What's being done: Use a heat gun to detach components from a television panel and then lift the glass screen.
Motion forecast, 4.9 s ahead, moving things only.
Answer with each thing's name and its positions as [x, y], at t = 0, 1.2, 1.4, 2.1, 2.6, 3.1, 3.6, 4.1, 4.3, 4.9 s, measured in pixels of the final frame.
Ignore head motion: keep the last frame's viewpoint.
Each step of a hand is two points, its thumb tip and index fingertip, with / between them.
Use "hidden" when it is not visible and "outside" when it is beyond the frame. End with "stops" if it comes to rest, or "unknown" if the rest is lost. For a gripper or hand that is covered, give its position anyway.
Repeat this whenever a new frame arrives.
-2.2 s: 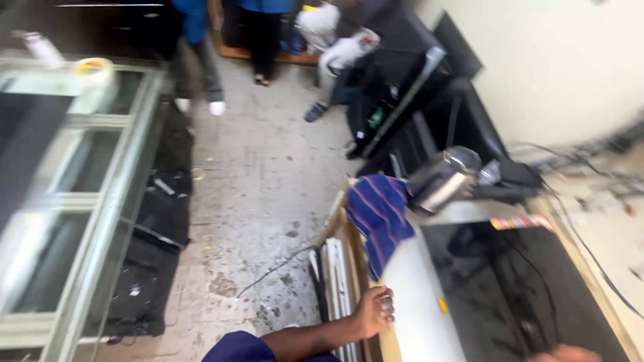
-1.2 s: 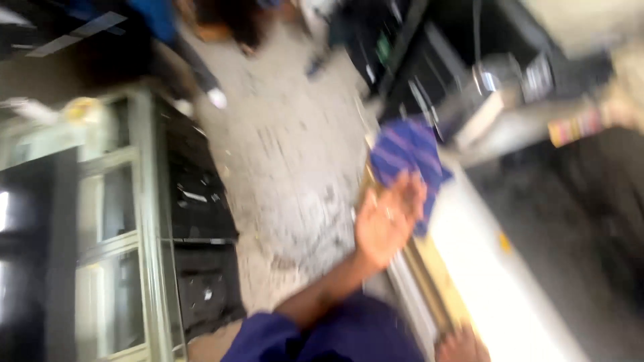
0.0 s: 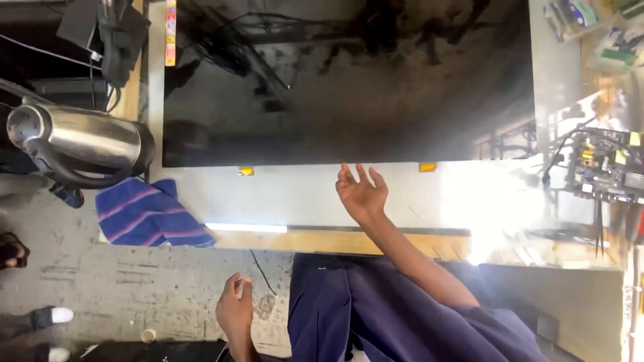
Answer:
large black glass TV panel: [347, 75] [347, 75] [347, 75] [347, 75] [347, 75] [347, 75] [351, 82] [340, 81] [357, 85] [322, 50]
small clear plastic box with blue label: [571, 15] [571, 15] [571, 15] outside outside [596, 25] stops
left hand: [248, 280]/[240, 274] [335, 161]/[340, 142] [331, 163]/[338, 146] [325, 161]/[335, 151] [315, 159]/[332, 151] [323, 158]/[330, 157] [327, 167]/[334, 172] [336, 161]/[343, 152] [352, 159]/[360, 150] [329, 89]/[338, 86]
right hand: [371, 170]/[360, 167] [353, 161]/[350, 156] [351, 161]/[349, 156] outside outside [417, 135]/[401, 133] [358, 165]/[360, 173] [365, 162]/[363, 183] [386, 160]/[385, 185] [377, 112]/[358, 101]

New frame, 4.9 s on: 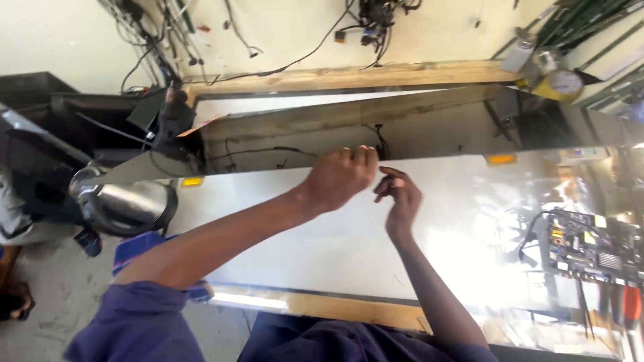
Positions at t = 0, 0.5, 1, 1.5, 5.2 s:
large black glass TV panel: [357, 131] [355, 104] [333, 98] [358, 91] [305, 188]
left hand: [358, 158]/[365, 157] [331, 105]/[338, 117] [335, 86]/[351, 86] [330, 79]/[336, 73] unknown
right hand: [397, 180]/[382, 171] [357, 122]/[353, 119] [357, 112]/[364, 103] [345, 124]/[360, 116] [372, 94]/[403, 77]

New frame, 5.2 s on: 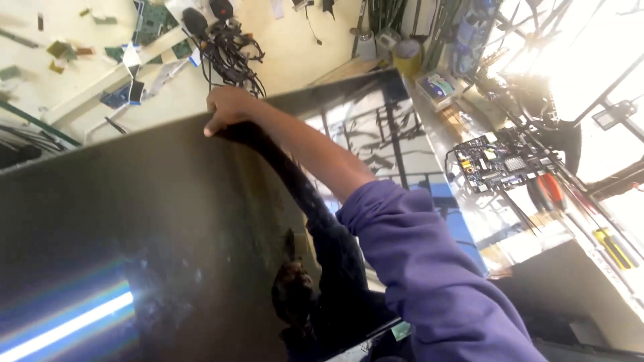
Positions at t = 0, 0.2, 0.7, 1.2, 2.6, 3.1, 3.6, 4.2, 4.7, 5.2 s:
large black glass TV panel: [201, 256] [224, 250] [272, 268] [270, 243] [268, 213] [264, 210] [258, 202] [268, 242] stops
right hand: [207, 133]/[223, 104] [198, 143]/[212, 113] [222, 165]/[234, 154] [235, 171]/[242, 153] [209, 158]/[221, 145] [213, 154]/[219, 138] [275, 246]/[270, 222] [347, 273]/[344, 258] [340, 271]/[333, 260] [342, 269]/[333, 263]

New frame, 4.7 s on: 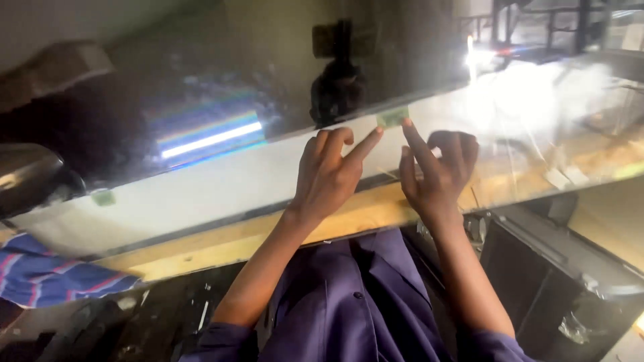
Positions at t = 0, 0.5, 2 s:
left hand: [355, 154]/[379, 133] [357, 147]/[379, 134] [375, 170]/[387, 163]
right hand: [409, 146]/[404, 124] [424, 147]/[412, 131] [477, 168]/[457, 168]

